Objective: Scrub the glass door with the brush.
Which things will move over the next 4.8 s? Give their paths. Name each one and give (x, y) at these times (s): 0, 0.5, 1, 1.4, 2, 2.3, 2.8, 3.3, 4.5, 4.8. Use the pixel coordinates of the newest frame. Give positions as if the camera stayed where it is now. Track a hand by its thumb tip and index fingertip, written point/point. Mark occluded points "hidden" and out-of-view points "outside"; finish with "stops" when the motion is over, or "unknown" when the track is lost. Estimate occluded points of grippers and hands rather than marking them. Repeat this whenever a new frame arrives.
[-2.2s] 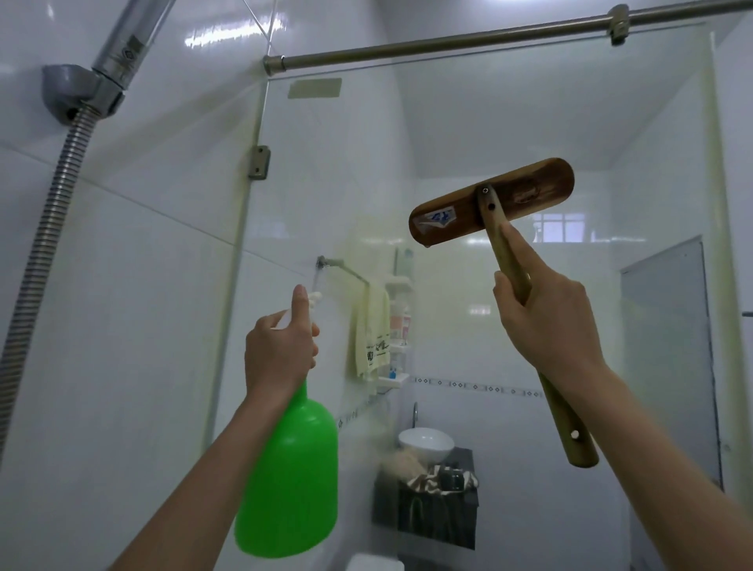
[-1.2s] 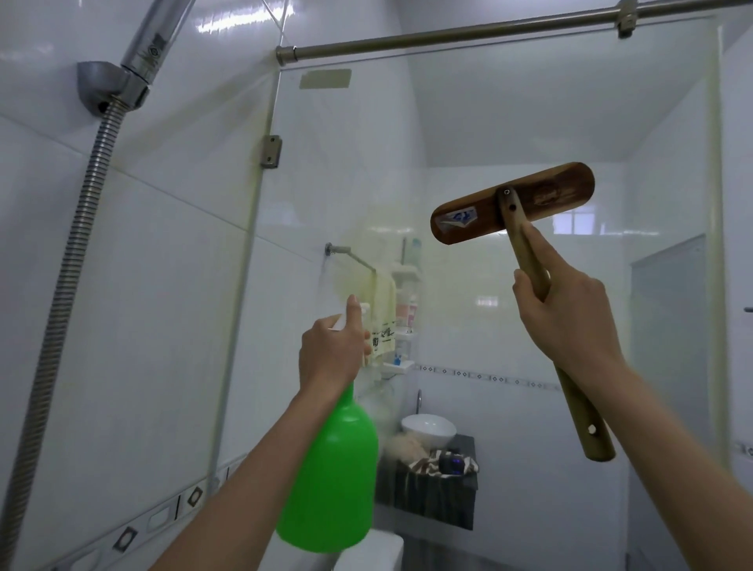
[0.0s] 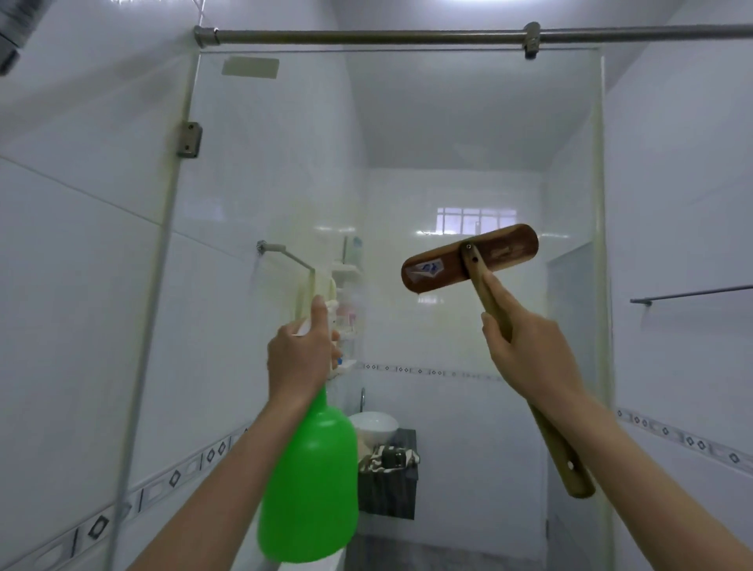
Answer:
green spray bottle: (313, 461) (280, 435) (296, 426) (290, 421) (321, 412) (314, 409) (286, 408) (233, 419) (63, 463) (39, 465)
wooden-handled scrub brush: (492, 304) (466, 346) (480, 247) (524, 297) (574, 219) (551, 225) (507, 194) (450, 182) (270, 245) (247, 247)
left hand: (316, 292)/(340, 330) (289, 282)/(300, 303) (317, 267)/(327, 289) (311, 270)/(322, 292) (344, 262)/(352, 282) (340, 262)/(349, 280) (314, 258)/(323, 280) (259, 261)/(269, 286) (108, 281)/(124, 299) (86, 286)/(105, 310)
right hand: (485, 313)/(488, 260) (449, 348)/(469, 291) (471, 250)/(479, 199) (510, 295)/(514, 241) (563, 217)/(569, 174) (540, 221)/(546, 177) (502, 189)/(512, 146) (442, 181)/(444, 142) (265, 252)/(257, 205) (239, 250)/(231, 200)

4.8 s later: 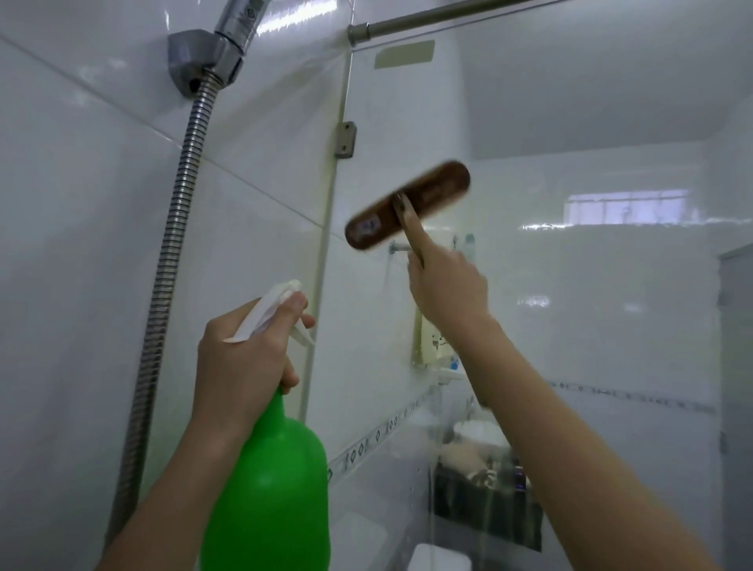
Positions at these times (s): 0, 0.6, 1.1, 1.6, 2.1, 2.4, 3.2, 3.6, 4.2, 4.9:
green spray bottle: (271, 473) (266, 458) (256, 464) (264, 499) (254, 540) (282, 567) (398, 546) (466, 549) (556, 569) outside
wooden-handled scrub brush: (422, 245) (410, 224) (395, 296) (379, 280) (391, 297) (448, 362) (571, 376) (649, 386) outside outside
left hand: (297, 288)/(312, 313) (282, 288)/(296, 311) (273, 291)/(289, 315) (285, 308)/(299, 329) (280, 324)/(295, 345) (306, 338)/(321, 359) (416, 330)/(430, 354) (479, 329)/(494, 351) (562, 342)/(578, 369) (637, 353)/(658, 379)
right hand: (414, 248)/(409, 193) (407, 234)/(406, 177) (389, 303)/(385, 248) (372, 290)/(365, 236) (382, 307)/(370, 254) (436, 368)/(431, 310) (554, 391)/(563, 327) (626, 397)/(644, 330) outside outside

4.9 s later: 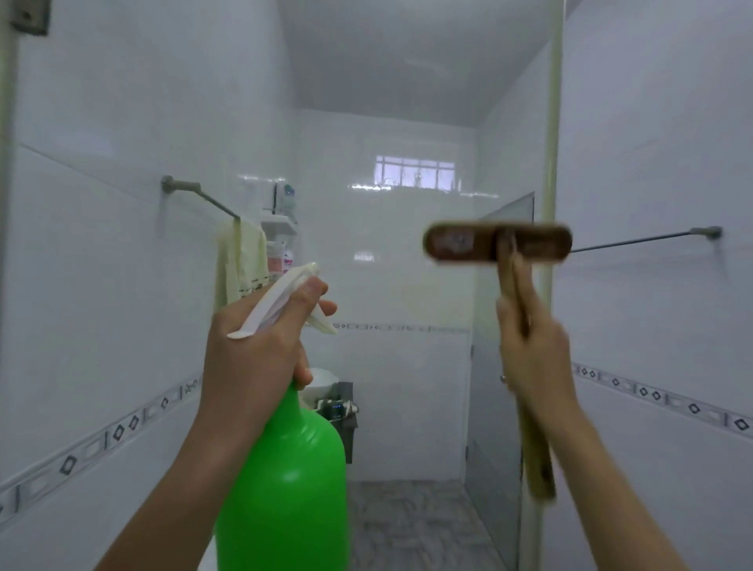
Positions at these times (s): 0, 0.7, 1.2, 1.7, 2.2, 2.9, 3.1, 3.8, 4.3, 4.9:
green spray bottle: (287, 469) (200, 553) outside outside outside outside outside outside outside outside
wooden-handled scrub brush: (513, 291) (423, 374) (350, 441) (238, 443) (153, 365) (127, 443) (52, 367) (243, 397) (380, 484) (493, 358)
left hand: (316, 275)/(333, 296) (230, 320)/(245, 342) (108, 423)/(138, 432) outside outside outside outside outside (134, 449)/(170, 462) (301, 447)/(333, 473)

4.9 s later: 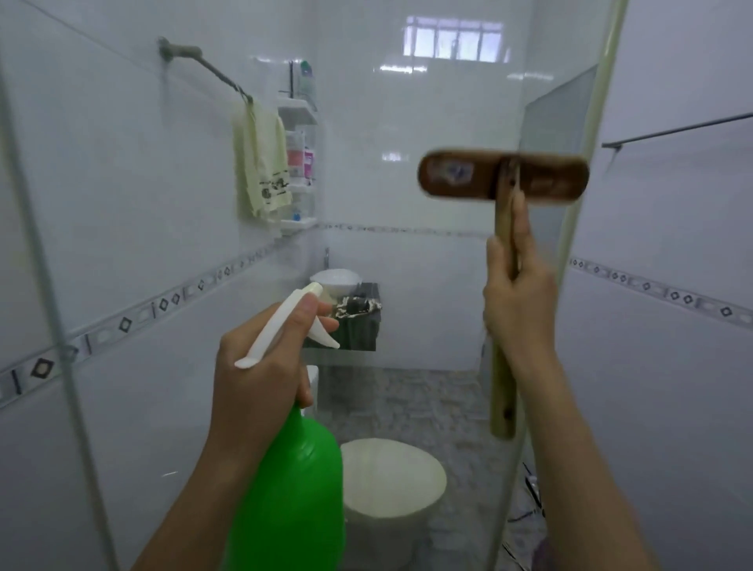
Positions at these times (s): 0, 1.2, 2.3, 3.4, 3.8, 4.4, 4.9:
green spray bottle: (294, 471) (291, 536) (273, 558) (359, 552) outside (39, 566) outside
wooden-handled scrub brush: (507, 228) (441, 356) (416, 328) (468, 444) (403, 402) (273, 383) (196, 357)
left hand: (304, 296)/(334, 320) (287, 390)/(309, 398) (281, 400)/(302, 402) (332, 410)/(351, 418) (243, 408)/(275, 417) (37, 394)/(89, 402) outside/(4, 415)
right hand: (495, 237)/(525, 184) (427, 378)/(448, 331) (406, 354)/(425, 310) (454, 475)/(468, 425) (395, 435)/(403, 383) (257, 415)/(274, 364) (186, 384)/(199, 336)

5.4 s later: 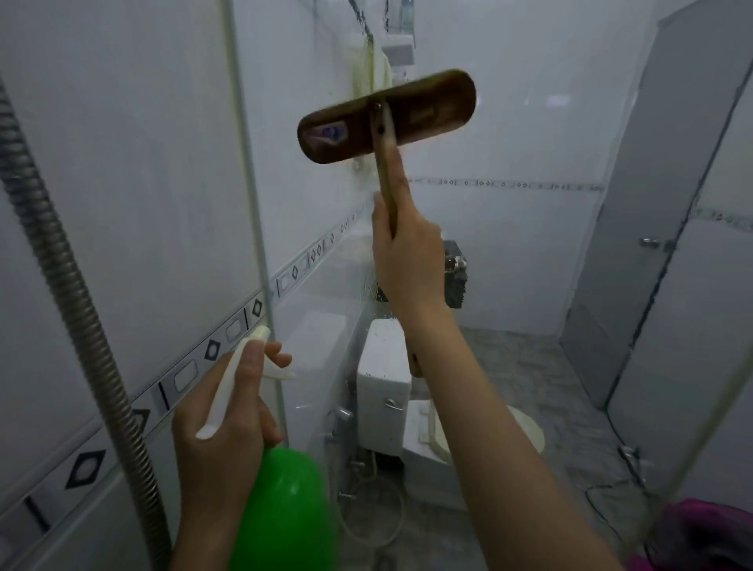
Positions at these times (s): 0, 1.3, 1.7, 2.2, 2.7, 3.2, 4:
green spray bottle: (286, 486) (257, 556) (309, 547) (365, 521) (418, 509) (454, 518) (503, 517)
wooden-handled scrub brush: (389, 172) (344, 384) (444, 421) (469, 384) (530, 339) (637, 322) (691, 415)
left hand: (248, 349)/(285, 348) (231, 396)/(263, 412) (292, 390)/(316, 401) (354, 381)/(378, 392) (415, 377)/(435, 394) (444, 380)/(463, 394) (499, 382)/(514, 398)
right hand: (381, 197)/(402, 147) (342, 411)/(338, 364) (438, 448)/(442, 402) (463, 408)/(470, 366) (519, 363)/(523, 372) (616, 343)/(604, 363) (676, 426)/(660, 453)

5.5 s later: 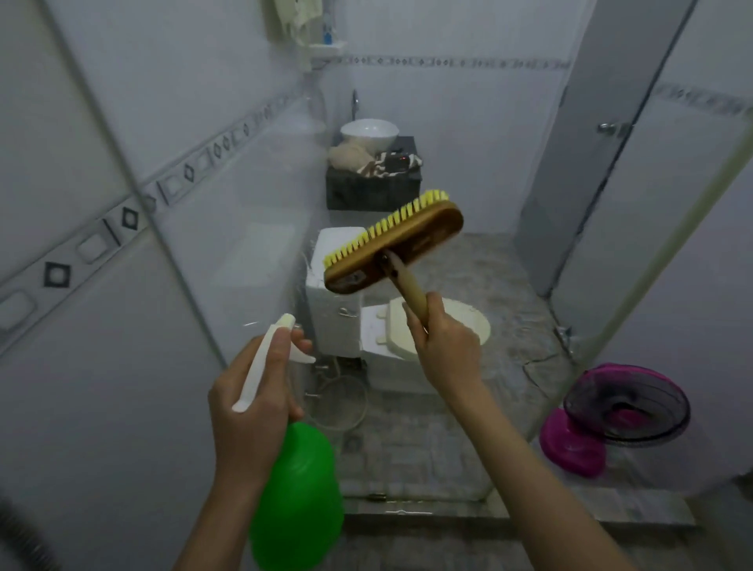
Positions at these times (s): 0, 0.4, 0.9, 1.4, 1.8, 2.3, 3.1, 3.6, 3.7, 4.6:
green spray bottle: (300, 471) (250, 488) (226, 523) (207, 560) (275, 549) (361, 514) (374, 497) (403, 489) (410, 487) (392, 525)
wooden-handled scrub brush: (409, 285) (302, 306) (301, 341) (299, 351) (385, 292) (443, 320) (473, 415) (519, 430) (550, 397) (489, 424)
left hand: (278, 332)/(306, 340) (214, 361)/(252, 362) (183, 395)/(224, 392) (167, 430)/(207, 428) (248, 407)/(276, 408) (338, 394)/(355, 387) (379, 430)/(394, 441) (420, 430)/(430, 430) (428, 430)/(439, 426) (403, 461)/(412, 467)
right hand: (409, 309)/(424, 306) (309, 326)/(324, 309) (310, 361)/(326, 349) (306, 369)/(324, 357) (377, 318)/(389, 324) (434, 343)/(436, 355) (463, 414)/(461, 422) (509, 423)/(502, 438) (539, 387)/(530, 400) (476, 421)/(473, 431)

